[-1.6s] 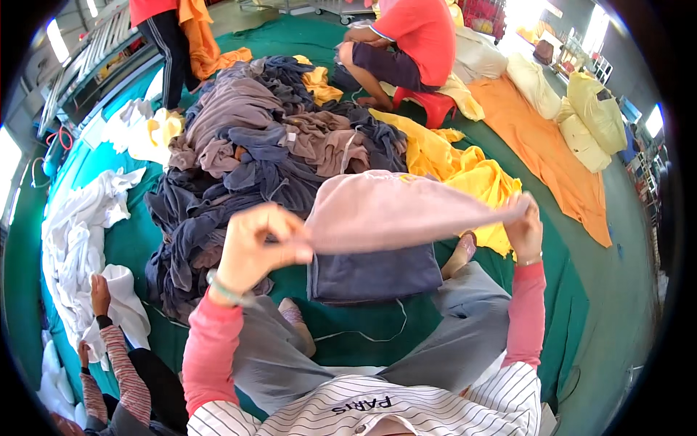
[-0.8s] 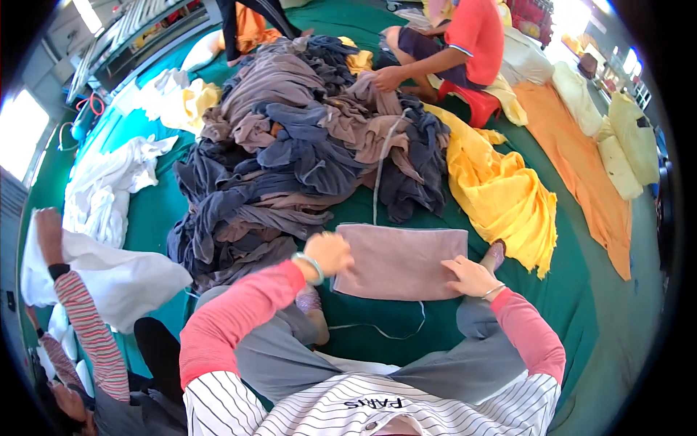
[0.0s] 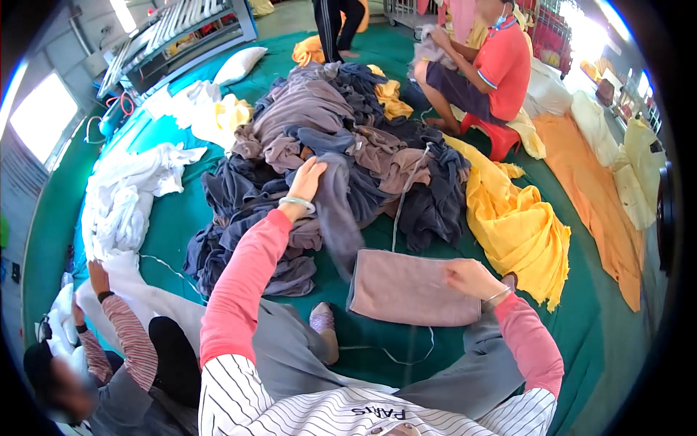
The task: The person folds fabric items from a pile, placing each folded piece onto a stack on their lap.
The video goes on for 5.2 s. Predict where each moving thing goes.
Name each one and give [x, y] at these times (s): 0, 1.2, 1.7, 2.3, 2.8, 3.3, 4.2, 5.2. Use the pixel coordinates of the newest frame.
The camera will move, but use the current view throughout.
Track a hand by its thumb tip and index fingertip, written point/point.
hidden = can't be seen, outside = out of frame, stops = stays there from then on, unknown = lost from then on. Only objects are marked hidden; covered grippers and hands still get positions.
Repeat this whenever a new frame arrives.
grey towel: [339, 209] [433, 215] [430, 218] [430, 203] [439, 200] [441, 209] [423, 293] [413, 292]
left hand: [323, 163]/[324, 159] [407, 195]/[421, 186] [384, 186]/[382, 184] [357, 166]/[354, 153] [347, 148]/[350, 137] [359, 163]/[360, 157] [354, 266]/[358, 257] [301, 229]/[298, 226]
right hand: [449, 282]/[445, 271] [472, 198]/[457, 192] [475, 195]/[466, 180] [491, 186]/[484, 174] [527, 186]/[525, 181] [542, 191]/[540, 190] [505, 274]/[503, 277] [473, 296]/[475, 288]

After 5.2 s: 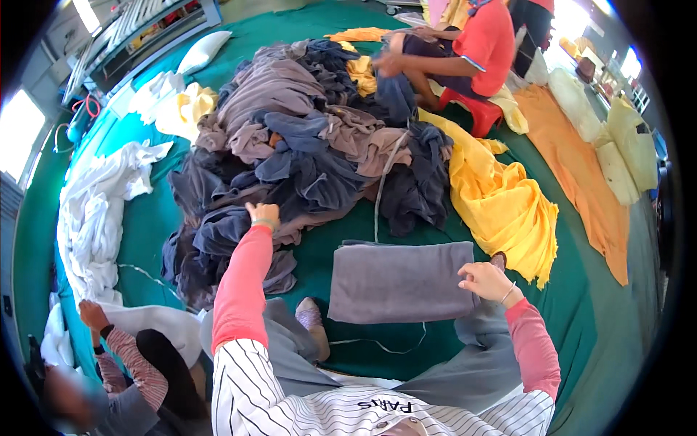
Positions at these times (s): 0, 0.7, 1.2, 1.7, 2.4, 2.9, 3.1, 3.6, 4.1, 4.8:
navy towel: hidden [365, 203] [390, 202] [397, 202] [455, 186] [434, 182] stops
left hand: [276, 221]/[273, 217] [398, 186]/[401, 187] [347, 163]/[374, 167] [437, 186]/[439, 172] [396, 175]/[400, 138] [374, 154]/[375, 123] [373, 153]/[374, 122] [369, 150]/[370, 125] [367, 150]/[368, 128] [366, 154]/[367, 133]
right hand: [463, 286]/[464, 277] [425, 249]/[429, 190] [441, 218]/[425, 209] [445, 214]/[435, 174] [541, 157]/[532, 150] [527, 160]/[521, 149] [529, 160]/[522, 147] stops

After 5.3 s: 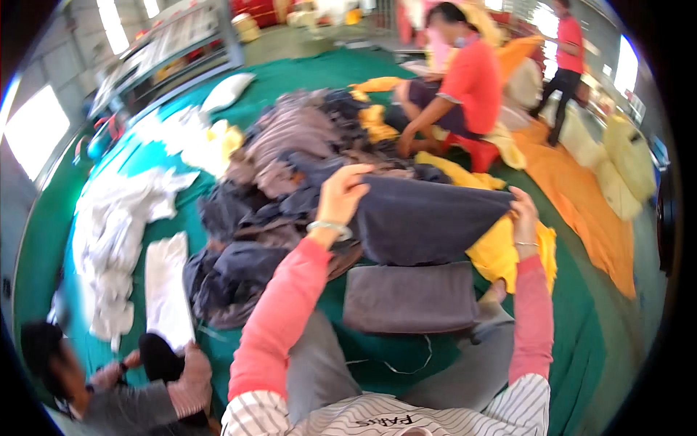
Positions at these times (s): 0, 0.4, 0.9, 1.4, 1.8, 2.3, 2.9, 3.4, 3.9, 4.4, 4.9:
navy towel: [425, 219] [436, 211] [441, 219] [461, 217] [439, 299] [427, 287] [412, 299] stops
left hand: [365, 192]/[370, 172] [364, 185]/[364, 172] [363, 188]/[364, 165] [373, 203]/[380, 185] [363, 317]/[365, 314] [383, 275]/[381, 244] [336, 284]/[334, 274] [277, 259]/[277, 255] [296, 218]/[292, 212] [284, 245]/[286, 243] [302, 248]/[303, 246]
right hand: [515, 203]/[513, 189] [519, 208]/[519, 191] [524, 210]/[528, 191] [545, 218]/[546, 195] [517, 314]/[507, 301] [477, 291]/[478, 284] [475, 302]/[477, 292] [459, 294]/[458, 286] [438, 296]/[437, 287] [446, 298]/[444, 290] [439, 304]/[436, 295]

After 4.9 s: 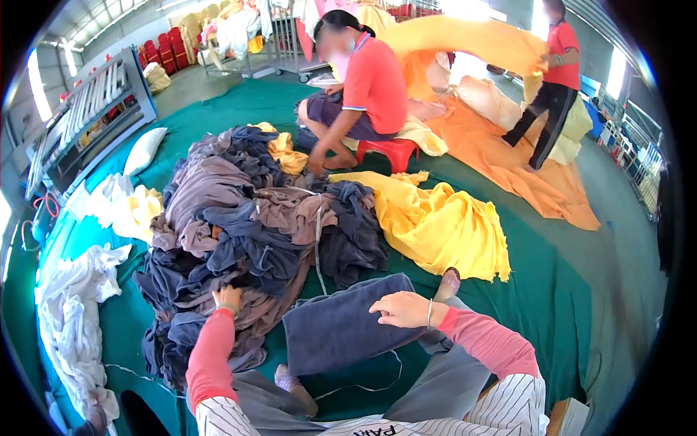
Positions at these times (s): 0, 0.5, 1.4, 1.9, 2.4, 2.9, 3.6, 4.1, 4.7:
taupe towel: hidden [316, 248] [326, 212] [327, 248] [329, 263] [334, 260] [334, 253] [338, 249] [336, 244]
left hand: [240, 300]/[240, 297] [292, 226]/[295, 218] [343, 272]/[344, 246] [338, 229]/[345, 225] [307, 270]/[311, 262] [305, 251]/[305, 248] [269, 253]/[268, 248] [266, 239]/[257, 225] [252, 238]/[249, 209]
right hand: [381, 322]/[376, 314] [331, 264]/[347, 213] [357, 177]/[343, 177] [375, 261]/[364, 242] [370, 238]/[358, 236] [378, 236]/[368, 236] [410, 211]/[402, 211] [421, 207]/[414, 207] [430, 201]/[426, 197]

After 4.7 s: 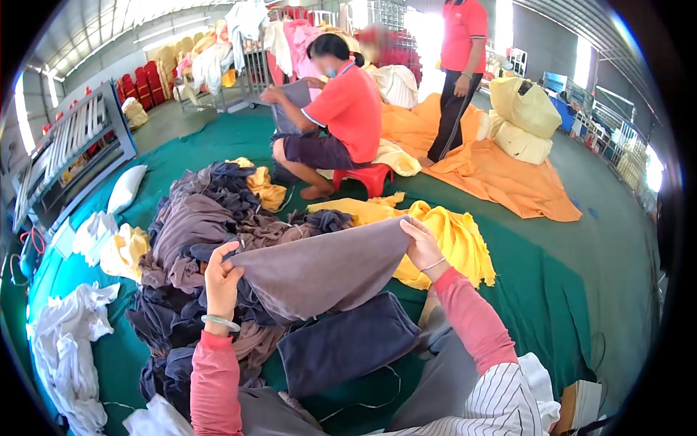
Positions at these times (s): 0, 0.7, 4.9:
taupe towel: [321, 270] [324, 266] [382, 296]
left hand: [242, 271]/[237, 245] [240, 264]/[238, 252] [287, 331]/[289, 325]
right hand: [405, 221]/[401, 218] [410, 218]/[416, 211] [474, 228]/[464, 217]

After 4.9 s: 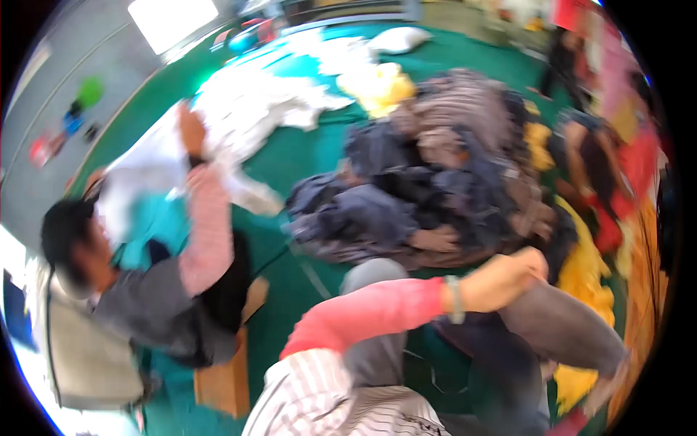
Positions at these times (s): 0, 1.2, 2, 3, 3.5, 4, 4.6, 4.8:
taupe towel: [561, 327] [602, 276] [496, 328] stops
mauve-brown towel: hidden hidden hidden [439, 247] [515, 247] [534, 256] [525, 236] [528, 243]
left hand: [529, 283]/[536, 281] [568, 186]/[577, 180] [480, 293]/[495, 272] [430, 243]/[430, 239] [525, 220]/[522, 227] [561, 219]/[571, 220] [506, 178]/[499, 169] [518, 207]/[512, 201]

